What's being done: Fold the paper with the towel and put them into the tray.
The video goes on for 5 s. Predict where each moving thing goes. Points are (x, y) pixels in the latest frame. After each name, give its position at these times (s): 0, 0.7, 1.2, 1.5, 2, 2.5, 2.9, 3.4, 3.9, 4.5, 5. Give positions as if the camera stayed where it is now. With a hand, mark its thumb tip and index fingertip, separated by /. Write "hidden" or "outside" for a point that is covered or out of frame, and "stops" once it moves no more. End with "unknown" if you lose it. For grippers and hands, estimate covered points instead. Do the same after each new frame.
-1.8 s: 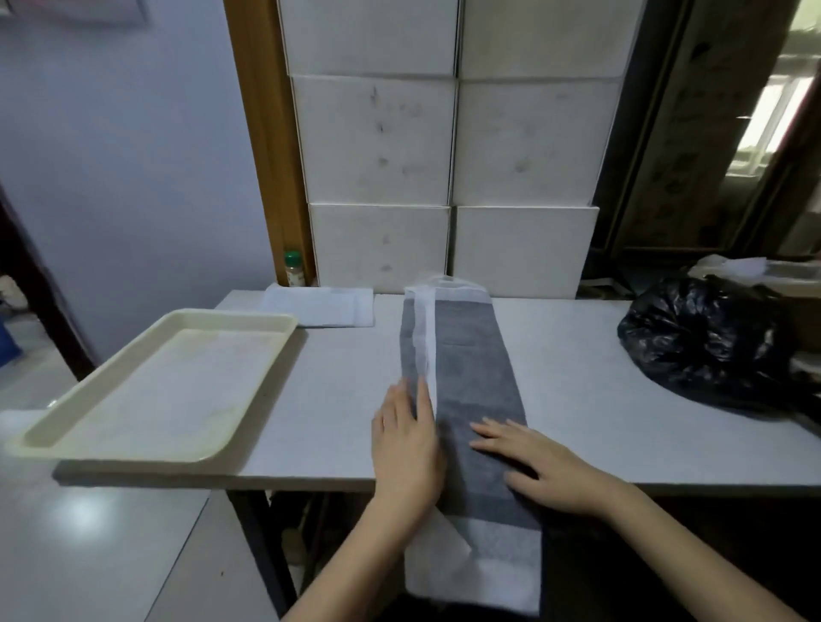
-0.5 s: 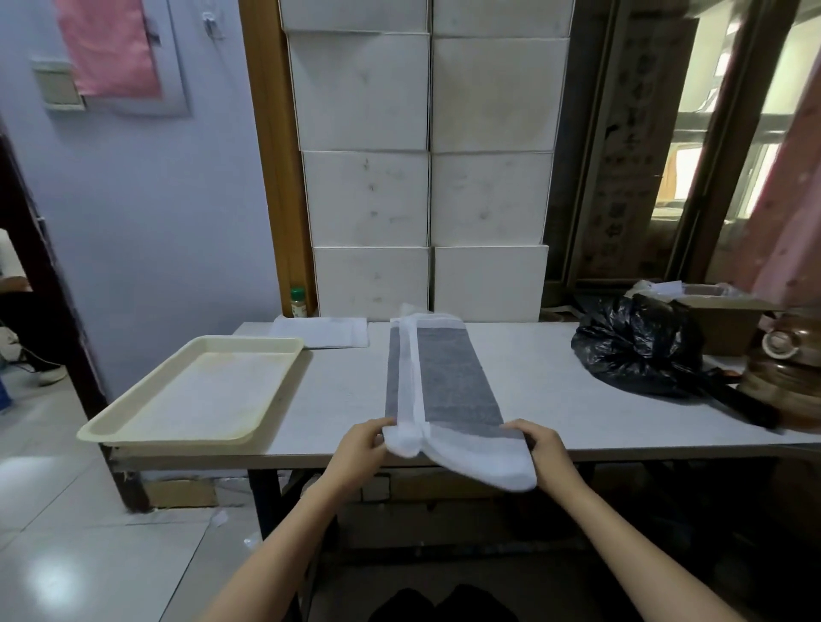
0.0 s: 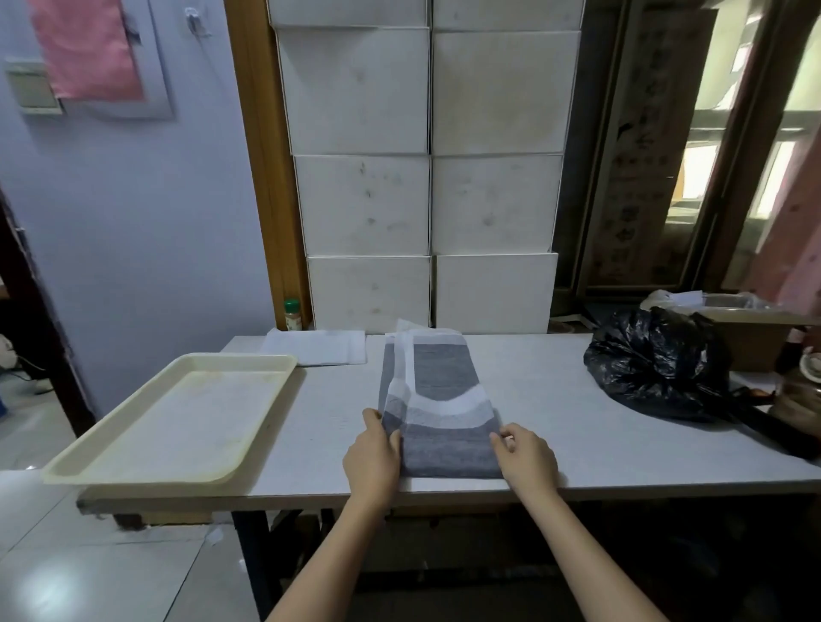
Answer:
gray towel folded with white paper: (437, 404) (422, 398) (429, 398) (429, 398) (429, 398) (462, 422) (444, 427) (442, 430) (416, 432) (409, 428) (401, 426)
left hand: (395, 425)/(382, 420) (439, 415)/(431, 391) (424, 421)/(408, 399) (426, 420)/(415, 399) (424, 420)/(394, 399) (387, 405)/(382, 396) (376, 407)/(371, 409) (388, 414)/(367, 392) (389, 415)/(368, 396) (382, 417)/(370, 416) (457, 397)/(454, 380)
right hand: (496, 430)/(501, 443) (442, 420)/(446, 386) (441, 423)/(459, 397) (435, 420)/(444, 396) (437, 421)/(475, 397) (389, 473)/(427, 446) (401, 467)/(429, 449) (554, 441)/(587, 449) (493, 414)/(496, 415) (452, 429)/(449, 430) (430, 450)/(425, 428)

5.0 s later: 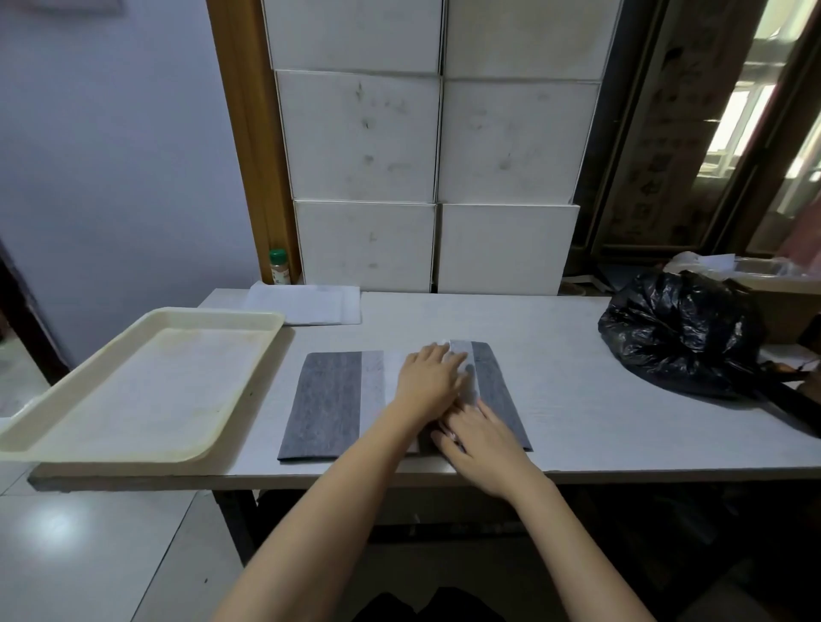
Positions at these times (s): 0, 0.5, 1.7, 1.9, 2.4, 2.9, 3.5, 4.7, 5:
gray towel folded with white paper: (400, 399) (399, 407) (400, 406) (404, 404) (425, 436) (442, 381) (445, 345) (162, 387) (178, 397)
cream plastic tray: (151, 385) (151, 385) (151, 385) (151, 385) (151, 385) (151, 385) (151, 385) (151, 385) (176, 405)
left hand: (463, 367)/(459, 348) (431, 341)/(427, 350) (465, 404)/(446, 378) (459, 402)/(449, 380) (311, 508)/(350, 459) (347, 410)/(345, 398) (335, 306)/(344, 315) (74, 402)/(46, 410) (68, 409)/(55, 410)
right hand: (433, 427)/(427, 402) (435, 432)/(421, 402) (472, 373)/(463, 354) (502, 398)/(472, 375) (554, 511)/(516, 437) (541, 381)/(531, 381) (549, 315)/(536, 320) (201, 320)/(215, 317) (252, 329)/(266, 324)

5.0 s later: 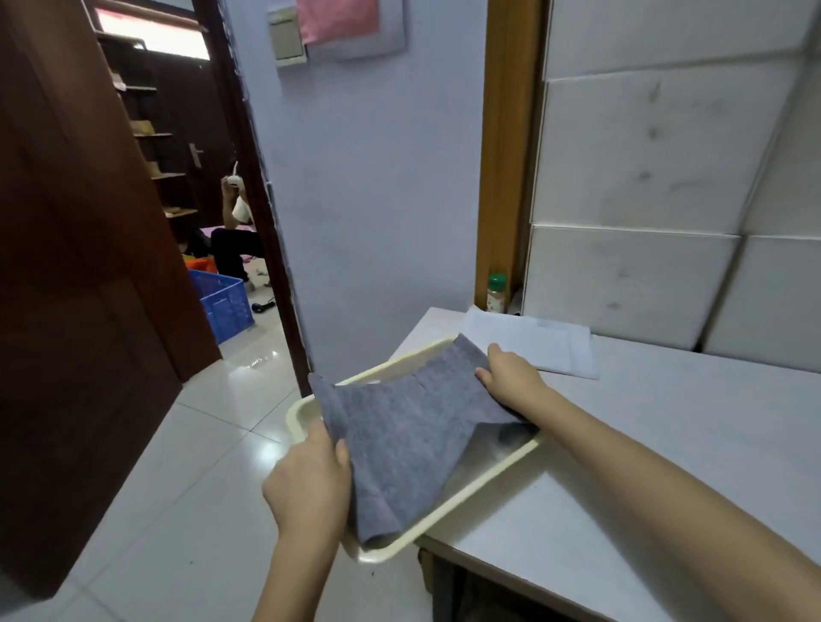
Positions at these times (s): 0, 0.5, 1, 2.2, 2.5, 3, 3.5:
gray towel folded with white paper: (410, 430) (611, 493) (788, 546) (740, 521) (740, 525) (725, 517) (724, 515)
cream plastic tray: (413, 442) (621, 510) (792, 552) (736, 517) stops
left hand: (336, 430)/(325, 425) (504, 431)/(494, 418) (621, 449)/(615, 423) (710, 501)/(681, 440) (736, 504)/(710, 443) (697, 486)/(666, 434) (677, 467)/(660, 428)
right hand: (478, 365)/(490, 360) (779, 499)/(778, 466) outside (782, 506)/outside (775, 495)/(771, 449) (768, 491)/(818, 461) (765, 485)/(809, 459)

